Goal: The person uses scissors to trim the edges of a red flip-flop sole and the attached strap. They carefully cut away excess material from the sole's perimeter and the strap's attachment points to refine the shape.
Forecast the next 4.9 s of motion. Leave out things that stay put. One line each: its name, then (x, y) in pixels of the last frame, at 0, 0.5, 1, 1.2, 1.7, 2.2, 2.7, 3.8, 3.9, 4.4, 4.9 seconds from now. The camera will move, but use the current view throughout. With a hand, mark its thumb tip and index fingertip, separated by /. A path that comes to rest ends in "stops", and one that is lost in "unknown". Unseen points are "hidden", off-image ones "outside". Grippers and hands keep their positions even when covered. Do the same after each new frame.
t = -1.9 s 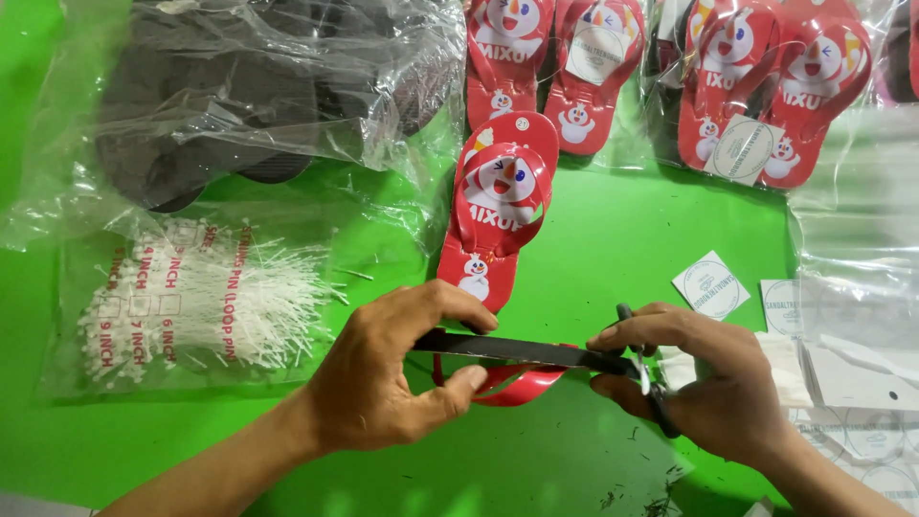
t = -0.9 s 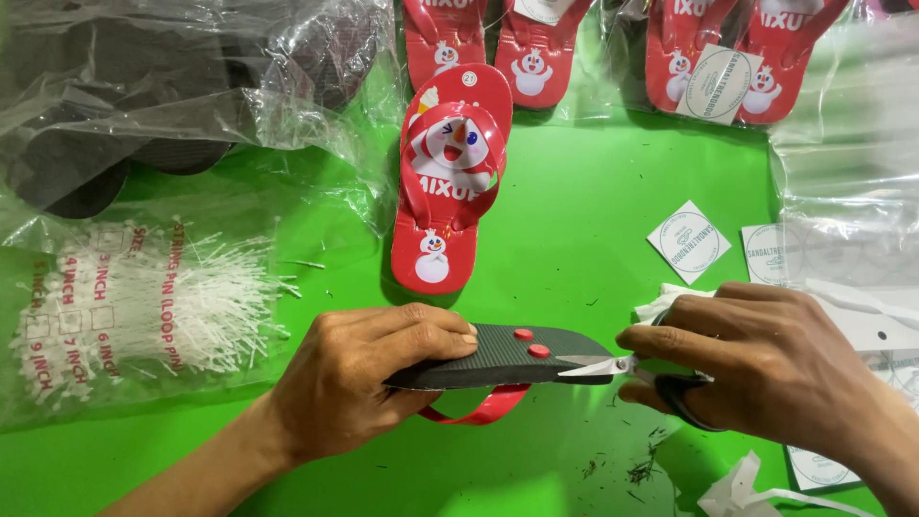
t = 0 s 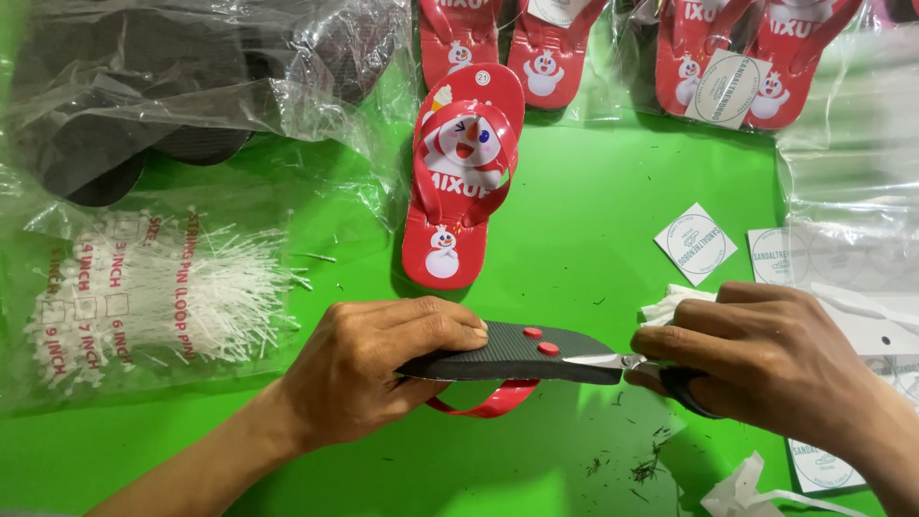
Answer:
red flip-flop with black sole: (505, 359) (474, 298) (462, 285) (464, 285) (465, 298) (441, 311) (443, 315) (465, 376) (494, 392) (663, 161) (617, 158)
red flip-flop with black sole: (461, 175) (461, 175) (461, 175) (461, 175) (461, 175) (461, 175) (461, 175) (461, 175) (461, 175) (461, 175) (477, 215)
black-handled scissors: (636, 366) (679, 295) (676, 298) (678, 301) (693, 256) (599, 313) (580, 325) (515, 397) (526, 381) (770, 103) (706, 124)
left hand: (463, 359)/(476, 338) (413, 287)/(422, 262) (386, 253)/(414, 232) (388, 253)/(415, 232) (400, 271)/(424, 244) (407, 284)/(420, 257) (412, 282)/(424, 265) (486, 321)/(491, 294) (500, 314)/(511, 288) (520, 186)/(499, 115) (504, 146)/(508, 126)
right hand: (645, 365)/(639, 349) (653, 333)/(669, 283) (643, 332)/(664, 284) (643, 332)/(664, 285) (635, 304)/(638, 225) (606, 322)/(605, 292) (612, 315)/(590, 293) (525, 373)/(494, 334) (557, 325)/(508, 322) (700, 119)/(741, 80) (652, 155)/(684, 104)

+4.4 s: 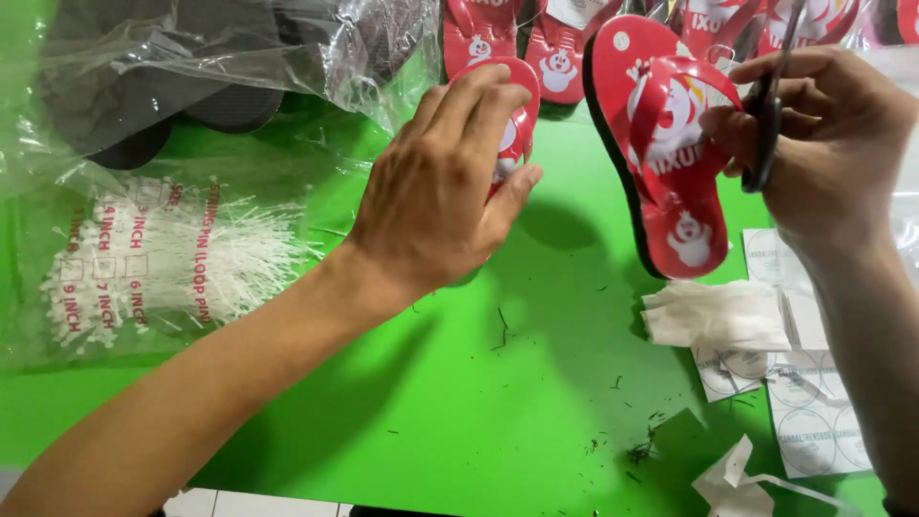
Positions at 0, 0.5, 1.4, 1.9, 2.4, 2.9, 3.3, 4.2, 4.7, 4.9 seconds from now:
red flip-flop with black sole: (668, 151) (624, 149) stops
red flip-flop with black sole: (514, 144) (488, 198) (487, 246) (490, 245) (550, 213) (517, 230) (517, 237) (484, 252) (488, 267) (485, 276)
black-handled scissors: (768, 101) (708, 121) (687, 224) (672, 238) (661, 249) (648, 277) (633, 301) (634, 275) (604, 287) (600, 272)
left hand: (535, 165)/(520, 96) (518, 132)/(522, 114) (488, 194)/(485, 178) (497, 180)/(492, 173) (464, 182)/(473, 155) (450, 224)/(431, 206) (469, 305)/(416, 179) (460, 327)/(451, 182) (462, 335)/(458, 185) (447, 324)/(450, 179)
right hand: (703, 114)/(741, 79) (656, 148)/(687, 102) (635, 252)/(655, 181) (623, 262)/(639, 202) (624, 294)/(610, 219) (625, 342)/(581, 245) (593, 344)/(589, 245) (600, 315)/(609, 233) (629, 305)/(615, 259) (583, 316)/(599, 236)

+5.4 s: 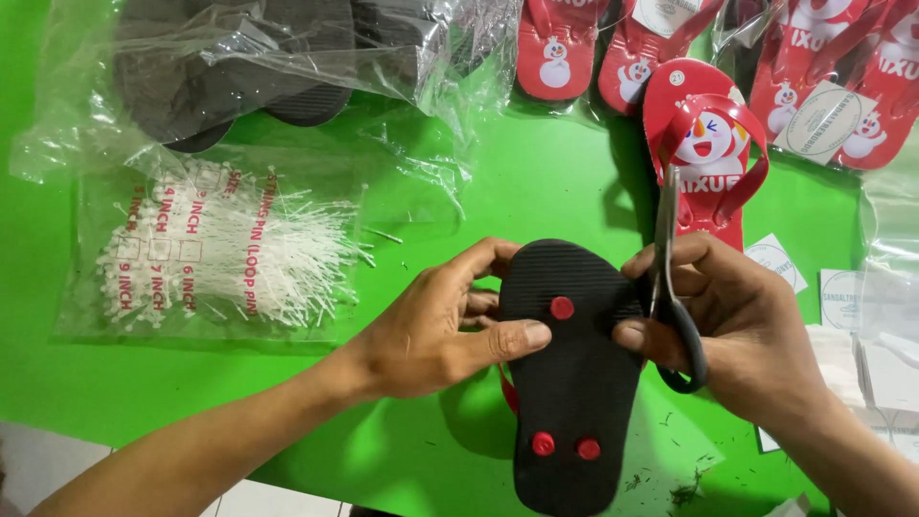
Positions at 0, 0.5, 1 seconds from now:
red flip-flop with black sole: (572, 373) (536, 376) (505, 371)
black-handled scissors: (665, 287) (640, 322) (617, 344)
left hand: (543, 334)/(551, 282) (544, 327)/(544, 319) (551, 327)/(559, 305)
right hand: (619, 339)/(634, 284) (604, 357)/(625, 315) (607, 398)/(615, 326)

